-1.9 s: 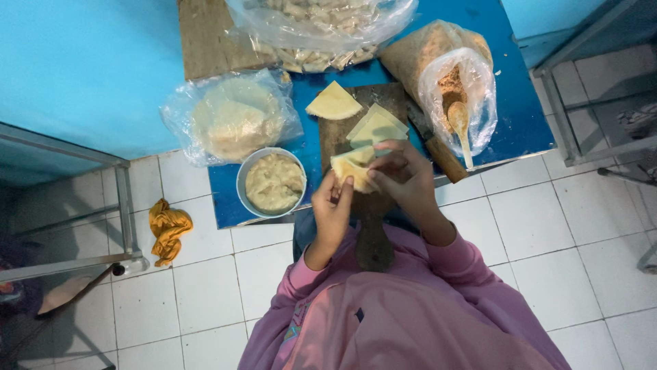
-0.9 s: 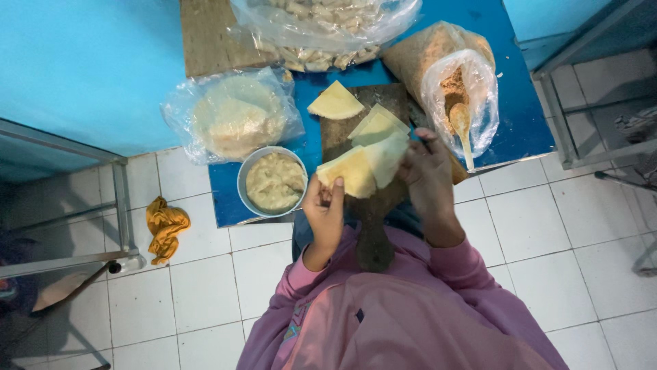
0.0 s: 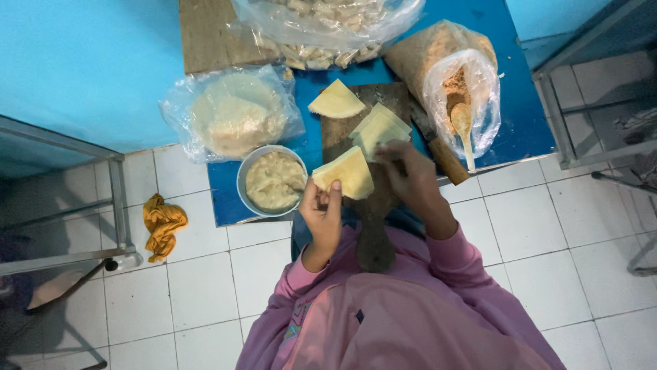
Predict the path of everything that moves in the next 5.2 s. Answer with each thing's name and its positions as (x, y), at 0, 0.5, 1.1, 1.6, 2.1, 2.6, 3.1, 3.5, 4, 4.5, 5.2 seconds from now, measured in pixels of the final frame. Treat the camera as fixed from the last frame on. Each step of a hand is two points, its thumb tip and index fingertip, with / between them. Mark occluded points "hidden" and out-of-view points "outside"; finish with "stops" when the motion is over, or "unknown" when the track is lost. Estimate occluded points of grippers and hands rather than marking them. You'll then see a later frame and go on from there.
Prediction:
thin triangular pastry wrapper: hidden hidden (400, 139) (381, 145) (382, 147) (379, 147) (384, 144) (384, 144) hidden hidden hidden
left hand: (337, 184)/(333, 176) (341, 184)/(345, 167) (342, 183)/(340, 173) (339, 184)/(334, 169) (337, 186)/(333, 167) (334, 187)/(329, 170) (333, 189)/(326, 167) (343, 190)/(336, 168) (340, 195)/(339, 174) (341, 188)/(343, 174) (325, 188)/(322, 184)
right hand: (385, 159)/(390, 146) (364, 194)/(376, 170) (420, 129)/(439, 121) (387, 167)/(393, 159) (390, 162)/(398, 150) (391, 146)/(393, 123) (363, 176)/(378, 156) (356, 182)/(367, 160) (352, 184)/(367, 165) (353, 185)/(377, 161) (440, 152)/(461, 134)

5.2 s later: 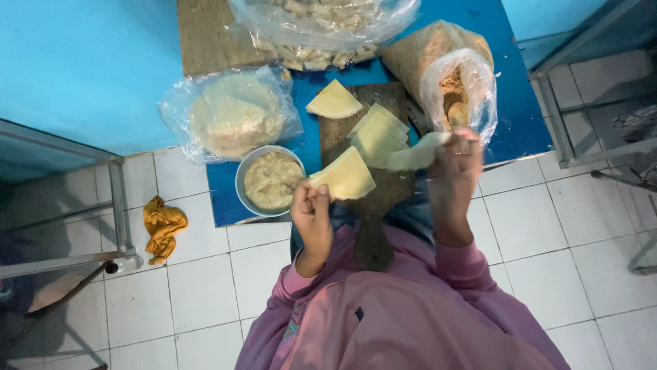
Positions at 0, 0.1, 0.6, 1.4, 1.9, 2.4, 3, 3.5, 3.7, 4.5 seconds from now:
stack of yellow triangular pastry wrappers: (345, 177) (340, 177) (334, 176) (343, 173) (352, 168) (354, 168) (352, 169) (356, 183) (356, 189) (337, 187)
thin triangular pastry wrapper: (414, 155) (430, 147) (381, 149) (382, 153) (385, 151) (385, 151) (385, 151) hidden hidden hidden
thin triangular pastry wrapper: hidden hidden hidden hidden hidden hidden hidden (376, 176) (385, 169) (382, 159)
left hand: (324, 188)/(321, 184) (318, 188)/(316, 185) (313, 190)/(311, 183) (318, 188)/(320, 172) (340, 191)/(343, 171) (352, 191)/(345, 169) (344, 188)/(339, 169) (349, 188)/(340, 170) (348, 190)/(343, 174) (325, 193)/(313, 175)
right hand: (438, 152)/(458, 133) (443, 146)/(467, 131) (371, 173)/(375, 160) (399, 162)/(408, 139) (354, 190)/(366, 172) (366, 182)/(379, 163) (361, 195)/(371, 177) (382, 178)/(397, 152) (405, 166)/(412, 140) (384, 181)/(390, 172)

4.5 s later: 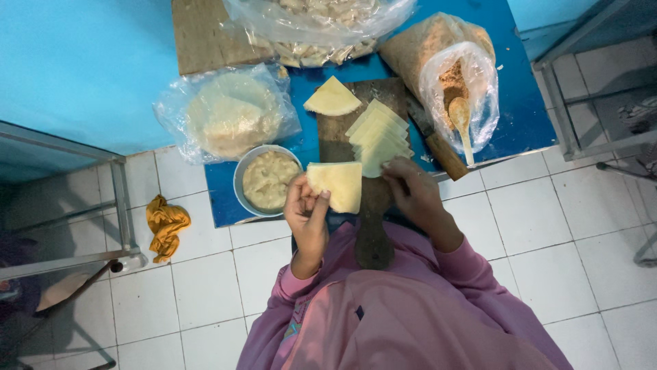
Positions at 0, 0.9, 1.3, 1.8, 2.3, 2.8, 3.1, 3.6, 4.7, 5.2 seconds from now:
stack of yellow triangular pastry wrappers: (337, 185) (356, 180) (345, 183) (338, 182) (337, 184) (353, 197) (352, 195) (354, 197) (337, 202) (337, 217)
thin triangular pastry wrapper: hidden (375, 179) (409, 155) (381, 160) (381, 166) (382, 173) (382, 174) (383, 174) (371, 174) (376, 167)
left hand: (326, 191)/(313, 173) (348, 190)/(341, 173) (329, 192)/(325, 177) (323, 194)/(314, 179) (322, 193)/(314, 176) (340, 197)/(353, 170) (358, 177)/(347, 162) (358, 175)/(348, 173) (344, 190)/(339, 181) (339, 200)/(337, 191)
right hand: (385, 177)/(390, 168) (385, 173)/(399, 147) (425, 152)/(445, 135) (381, 181)/(388, 170) (404, 176)/(414, 160) (409, 166)/(419, 144) (409, 166)/(419, 143) (408, 171)/(418, 146) (376, 167)/(373, 140) (382, 153)/(387, 120)

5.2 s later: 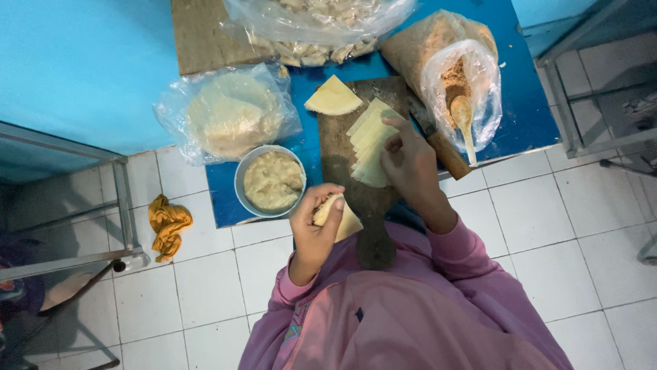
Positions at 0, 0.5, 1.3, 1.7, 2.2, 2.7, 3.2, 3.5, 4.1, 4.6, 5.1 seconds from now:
stack of yellow triangular pastry wrappers: (339, 217) (358, 196) (357, 190) (352, 194) (338, 197) (347, 195) (353, 196) (353, 196) (349, 189) (356, 195) (357, 198)
thin triangular pastry wrapper: hidden hidden hidden (377, 181) (401, 168) (416, 157) (375, 178) (372, 174) (358, 171) stops
left hand: (341, 200)/(338, 190) (348, 189)/(341, 173) (361, 196)/(347, 169) (354, 194)/(342, 170) (333, 197)/(317, 173) (344, 195)/(328, 170) (356, 193)/(357, 184) (355, 192)/(353, 186) (353, 190)/(348, 188) (362, 196)/(350, 184) (355, 191)/(350, 190)
right hand: (383, 152)/(388, 119) (373, 212)/(387, 186) (380, 194)/(384, 164) (386, 185)/(392, 157) (423, 171)/(436, 142) (432, 167)/(458, 145) (383, 186)/(399, 157) (375, 188)/(384, 152) (364, 204)/(379, 158) (371, 192)/(391, 148) (370, 197)/(388, 153)

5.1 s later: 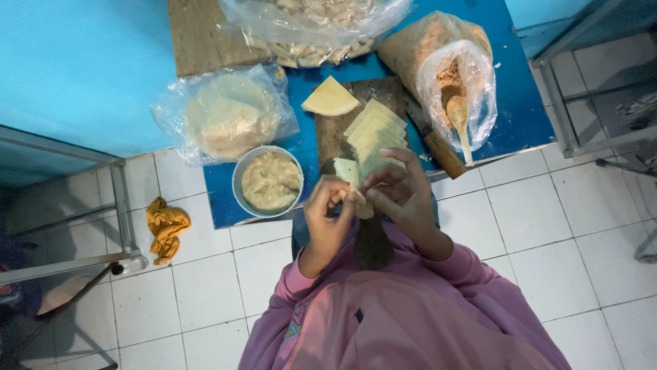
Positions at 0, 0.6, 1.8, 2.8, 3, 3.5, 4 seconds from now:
stack of yellow triangular pastry wrappers: (355, 198) (359, 196) (351, 197) (328, 197) (328, 196) (343, 197) (355, 198)
thin triangular pastry wrapper: (355, 175) (362, 178) (380, 170) (381, 168) (381, 170) (380, 177) hidden
torn pastry wrapper piece: hidden hidden (323, 180) (290, 193) (290, 193) (320, 187) (351, 183)
left hand: (352, 191)/(348, 190) (363, 202)/(352, 191) (326, 189)/(325, 180) (298, 203)/(292, 186) (298, 203)/(293, 185) (329, 197)/(326, 186) (345, 195)/(347, 190)
right hand: (368, 197)/(385, 153) (368, 192)/(384, 158) (398, 170)/(409, 147) (374, 188)/(380, 183) (373, 191)/(377, 185) (362, 212)/(383, 181) (368, 190)/(375, 162)

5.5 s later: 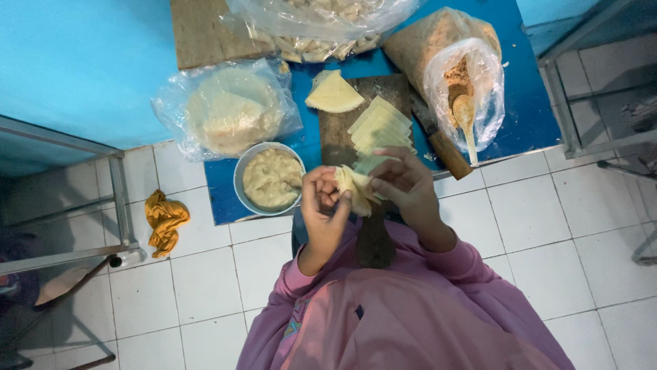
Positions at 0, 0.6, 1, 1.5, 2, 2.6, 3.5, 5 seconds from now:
stack of yellow triangular pastry wrappers: (355, 189) (344, 199) (334, 199) (334, 197) (353, 182) (336, 90) stops
small bowl of pale paste: (270, 179) (270, 179) (270, 179) (270, 179) (270, 179) (274, 174) (287, 178) (289, 177)
thin triangular pastry wrapper: hidden (403, 156) (382, 182) (380, 190) (383, 197) (383, 197) hidden hidden
left hand: (349, 193)/(331, 168) (335, 199)/(318, 173) (324, 200)/(306, 175) (323, 198)/(306, 174) (333, 196)/(307, 167) (300, 198)/(236, 165) (315, 203)/(272, 182) (318, 202)/(277, 183)
right hand: (375, 184)/(378, 153) (427, 157)/(444, 133) (396, 204)/(391, 200) (392, 209)/(387, 207) (369, 185)/(359, 135) (337, 164)/(308, 157) (338, 179)/(313, 173) (334, 184)/(316, 164)

